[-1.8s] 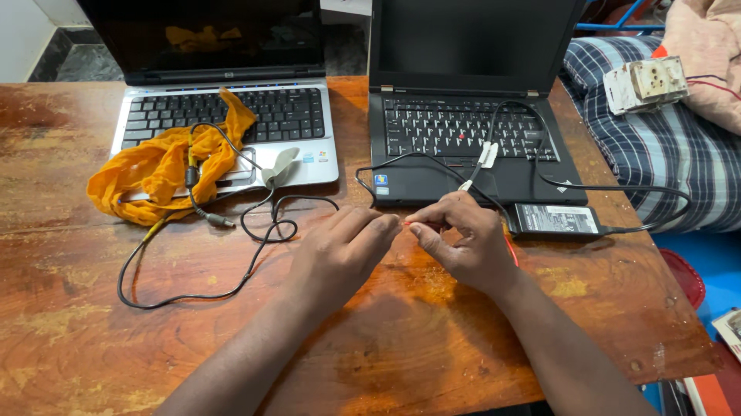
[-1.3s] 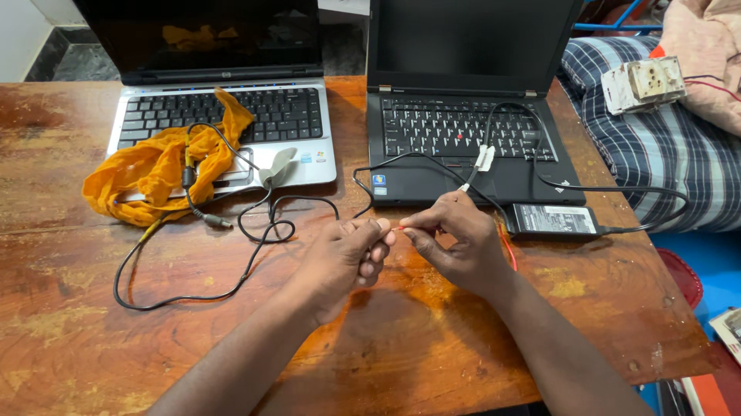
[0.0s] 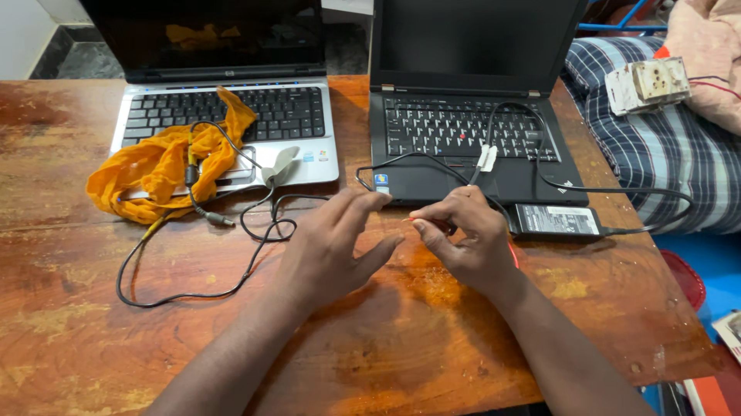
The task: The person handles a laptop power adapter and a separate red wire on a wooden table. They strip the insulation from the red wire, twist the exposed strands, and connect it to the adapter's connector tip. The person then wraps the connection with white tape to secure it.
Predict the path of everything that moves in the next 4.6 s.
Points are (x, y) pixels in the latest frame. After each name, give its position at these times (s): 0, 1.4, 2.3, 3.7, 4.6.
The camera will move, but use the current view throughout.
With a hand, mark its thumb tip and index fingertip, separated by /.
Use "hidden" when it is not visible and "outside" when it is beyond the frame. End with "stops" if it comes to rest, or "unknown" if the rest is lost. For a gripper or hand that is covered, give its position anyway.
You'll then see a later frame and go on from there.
short red wire: (408, 220) (406, 225) (401, 228) (403, 225) (397, 233)
left hand: (389, 240)/(377, 206) (396, 234)/(396, 216) (395, 241)/(390, 226) (395, 241)/(386, 220) (390, 228)/(386, 252)
right hand: (419, 223)/(420, 218) (414, 231)/(412, 224) (408, 233)/(408, 226) (409, 234)/(411, 229) (402, 235)/(406, 233)

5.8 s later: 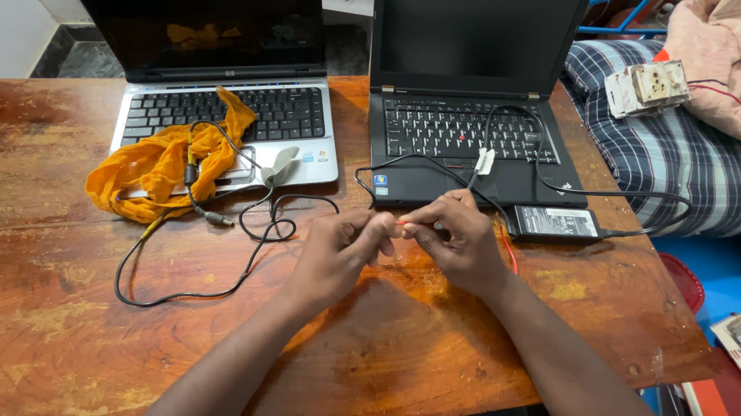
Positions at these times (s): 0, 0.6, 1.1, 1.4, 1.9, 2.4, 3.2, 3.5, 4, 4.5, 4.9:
black adapter power cord with two-pin plug and white tape: (470, 185) (469, 189) (468, 189) (466, 192) (469, 188) (470, 186) (471, 182) (445, 228) (458, 198) stops
short red wire: (401, 224) (401, 228) (403, 227) (393, 233) (402, 227) (403, 231) (404, 237) (403, 247) (389, 228) hidden hidden
longer red wire: (512, 254) (512, 254) (512, 254) (512, 254) (512, 254) (512, 254) (512, 254) (512, 254) (512, 254) (512, 254) (490, 299)
left hand: (386, 221)/(394, 235) (384, 240)/(396, 215) (382, 238)/(393, 217) (375, 230)/(382, 226) (395, 237)/(396, 213) (385, 241)/(397, 221) (399, 241)/(395, 240) (391, 246)/(387, 251) (362, 228)/(358, 225) (382, 249)/(392, 230) (392, 245)/(397, 231)
right hand: (407, 230)/(409, 223) (409, 232)/(406, 227) (409, 232)/(406, 227) (402, 240)/(400, 236) (412, 228)/(409, 229) (414, 231)/(410, 230) (413, 242)/(410, 235) (440, 214)/(438, 207) (523, 233)/(524, 223) (489, 240)/(506, 231) (478, 238)/(484, 229)

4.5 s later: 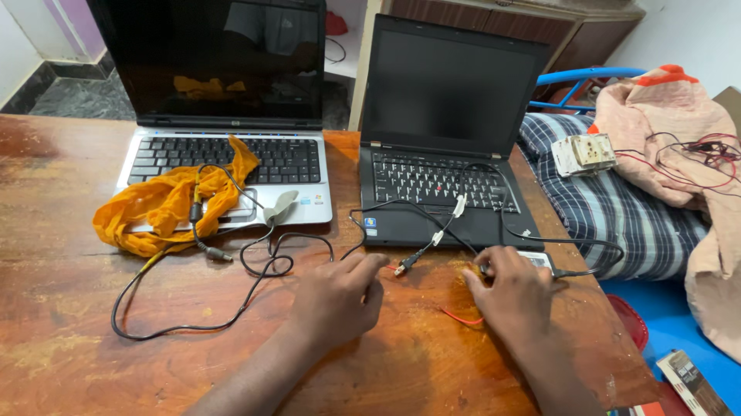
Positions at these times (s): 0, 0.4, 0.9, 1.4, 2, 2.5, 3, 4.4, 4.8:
longer red wire: (465, 320) (463, 322) (426, 285) (446, 270) (464, 291) (465, 282) (479, 304) (474, 295) (479, 293)
left hand: (374, 278)/(384, 261) (384, 274)/(389, 261) (390, 270)/(392, 251) (399, 277)/(404, 276) (314, 213)/(318, 217) (394, 285)/(401, 269) (320, 216)/(320, 215) (376, 255)/(379, 245) (369, 258)/(367, 254)
right hand: (466, 274)/(480, 267) (457, 272)/(461, 265) (402, 276)/(397, 281) (413, 293)/(408, 302) (418, 282)/(413, 293) (412, 284)/(415, 296) (409, 291)/(411, 299) (417, 275)/(417, 289) (419, 277)/(421, 291)

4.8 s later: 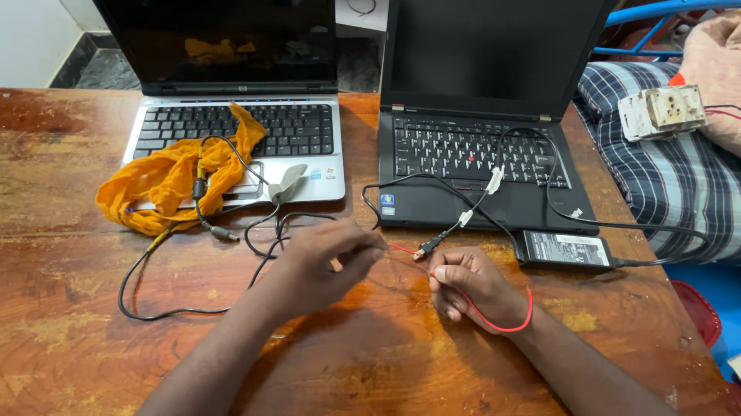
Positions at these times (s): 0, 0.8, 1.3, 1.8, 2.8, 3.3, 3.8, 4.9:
black adapter power cord with two-pin plug and white tape: (464, 218) (464, 218) (464, 218) (443, 238) (440, 231) (425, 236) (408, 236) (417, 249)
short red wire: (399, 247) (399, 247) hidden hidden (409, 298) (381, 274) (392, 227) (397, 262)
longer red wire: (496, 328) (495, 332) (496, 295) (502, 297) (446, 286) (446, 302) (485, 266) (472, 253)
left hand: (377, 255)/(375, 250) (408, 291)/(404, 279) (406, 280)/(406, 254) (414, 270)/(428, 241) (390, 291)/(425, 234) (411, 263)/(409, 234) (391, 243)/(397, 233) (415, 270)/(422, 255)
right hand: (438, 272)/(440, 287) (430, 288)/(436, 301) (473, 222)/(474, 229) (467, 236)/(459, 231) (452, 247)/(447, 244) (441, 246)/(433, 244) (455, 252)/(448, 243) (444, 250)/(445, 249)

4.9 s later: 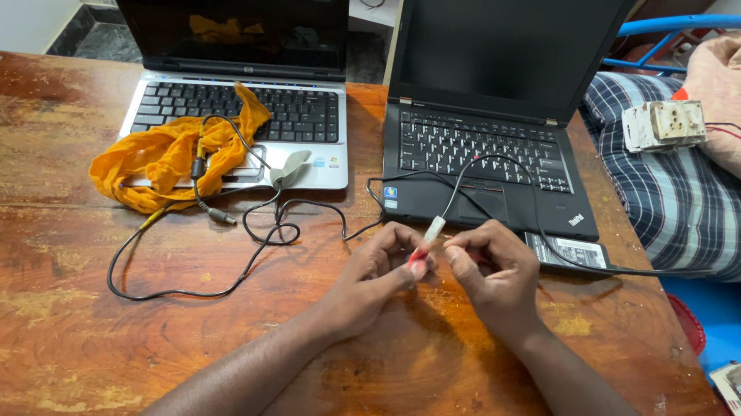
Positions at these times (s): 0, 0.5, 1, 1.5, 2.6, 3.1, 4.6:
black adapter power cord with two-pin plug and white tape: (423, 248) (409, 271) (426, 258) (419, 287) (424, 267) (418, 266) (423, 273)
short red wire: (417, 258) (358, 355) stops
longer red wire: (480, 257) (448, 255) (443, 262) (434, 290) (480, 240) (443, 264) hidden
left hand: (423, 270)/(430, 255) (404, 276)/(427, 250) (421, 284)/(437, 262) (424, 291)/(420, 272) (433, 289)/(438, 253) (422, 301)/(418, 288) (416, 269)/(399, 266)
right hand: (453, 252)/(453, 250) (460, 249)/(448, 256) (449, 264)/(442, 274) (450, 289)/(434, 294) (447, 281)/(446, 270) (436, 297)/(430, 285) (433, 293)/(423, 271)

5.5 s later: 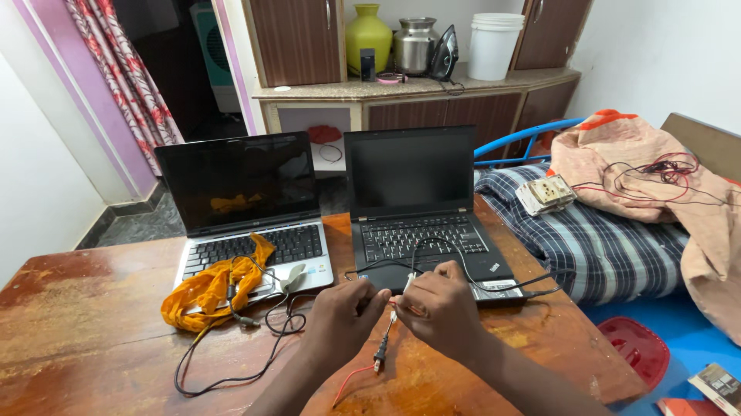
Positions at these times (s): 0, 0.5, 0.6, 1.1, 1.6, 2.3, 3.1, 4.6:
black adapter power cord with two-pin plug and white tape: (391, 320) (391, 320) (391, 320) (391, 320) (391, 320) (392, 290) (382, 293) (386, 293)
short red wire: (350, 377) (350, 377) (350, 377) (350, 377) (350, 377) (367, 327) (357, 336) (359, 348)
longer red wire: (394, 304) (410, 345) (409, 347) (396, 310) (403, 294) (423, 288) (415, 318) (403, 317)
left hand: (388, 296)/(366, 306) (389, 300)/(371, 308) (390, 301)/(371, 309) (388, 299)/(370, 311) (254, 280)/(250, 280) (381, 327)/(381, 302) (372, 314)/(368, 291) (377, 311)/(373, 297)
right hand: (392, 306)/(409, 311) (392, 322)/(389, 317) (394, 319)/(394, 313) (397, 315)/(418, 320) (405, 297)/(418, 296) (403, 289)/(410, 290) (395, 320)/(404, 317) (389, 322)/(394, 318)

